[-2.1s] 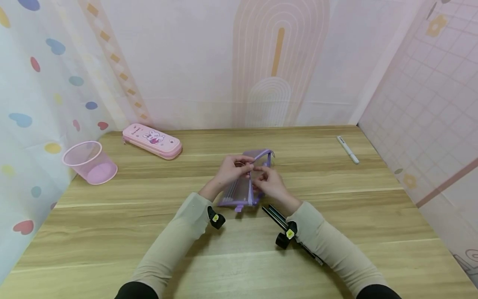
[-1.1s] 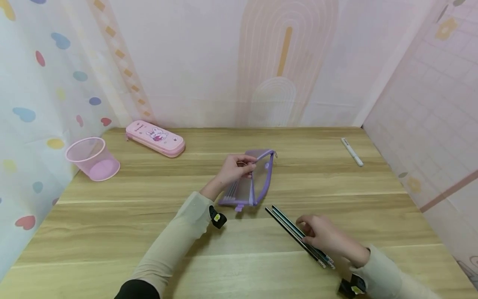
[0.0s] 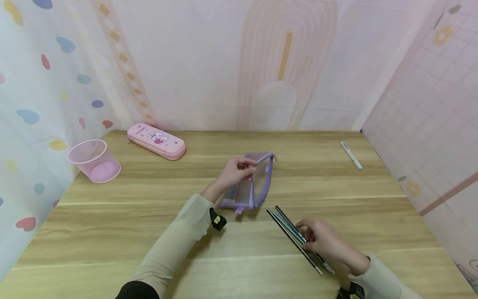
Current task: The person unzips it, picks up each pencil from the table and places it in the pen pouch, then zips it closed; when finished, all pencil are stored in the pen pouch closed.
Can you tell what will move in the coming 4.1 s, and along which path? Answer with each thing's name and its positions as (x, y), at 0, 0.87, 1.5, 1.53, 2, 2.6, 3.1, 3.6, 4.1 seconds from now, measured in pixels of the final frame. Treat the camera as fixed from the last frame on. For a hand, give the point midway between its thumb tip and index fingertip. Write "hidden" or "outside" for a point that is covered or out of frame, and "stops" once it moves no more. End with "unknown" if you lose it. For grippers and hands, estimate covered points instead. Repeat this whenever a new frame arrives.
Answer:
black pencil with white eraser: (304, 238) (292, 185) (281, 187) (280, 187) (268, 184) (259, 180) hidden hidden hidden
black pencil with white eraser: (294, 242) (294, 242) (294, 242) (294, 242) (294, 242) (294, 242) (294, 242) (294, 242) (304, 239)
right hand: (287, 235) (277, 184) (267, 184) (266, 184) (254, 181) (246, 177) (252, 181) (276, 227) (292, 238)

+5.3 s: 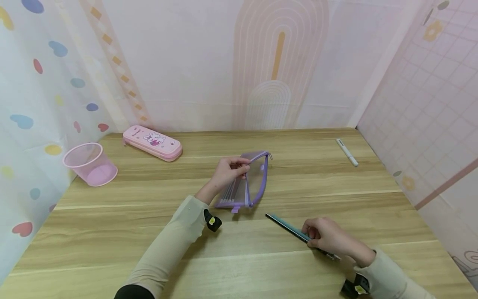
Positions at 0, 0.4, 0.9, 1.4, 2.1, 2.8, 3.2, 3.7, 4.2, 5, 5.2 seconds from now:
teal pencil: (304, 236) (301, 234) (298, 227) (291, 212) (276, 188) (261, 183) (257, 186) hidden hidden hidden hidden
right hand: (293, 238) (291, 236) (291, 226) (280, 205) (266, 184) (248, 177) (245, 179) (242, 179) (255, 186) (291, 238) (296, 241)

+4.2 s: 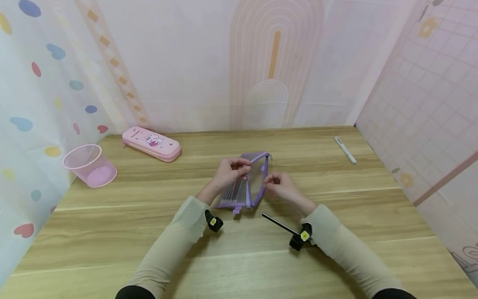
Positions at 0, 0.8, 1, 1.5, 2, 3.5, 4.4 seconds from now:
black pencil with white eraser: (293, 233) (295, 230) (297, 229) (295, 229) (295, 226) (257, 189) hidden
right hand: (253, 185) (289, 237) (294, 239) (293, 239) (288, 230) (245, 182) (237, 183)

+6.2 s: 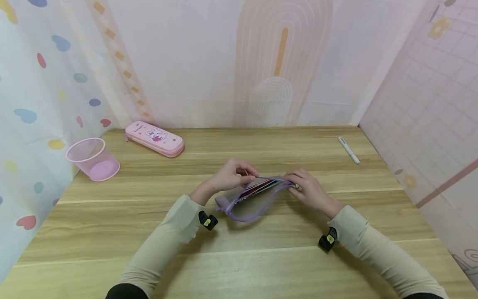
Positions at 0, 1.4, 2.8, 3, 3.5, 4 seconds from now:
purple mesh pen pouch: (252, 198) (255, 185) (250, 192) stops
left hand: (245, 178) (240, 177) (287, 179) (283, 179) (275, 181) (271, 185)

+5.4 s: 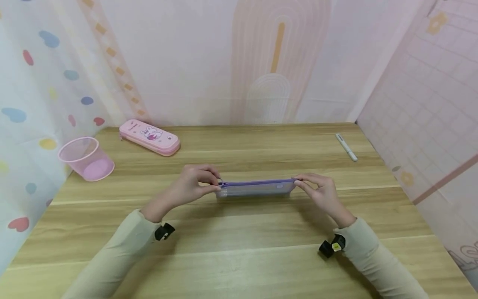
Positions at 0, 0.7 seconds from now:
left hand: (209, 188) (200, 198)
right hand: (283, 181) (283, 191)

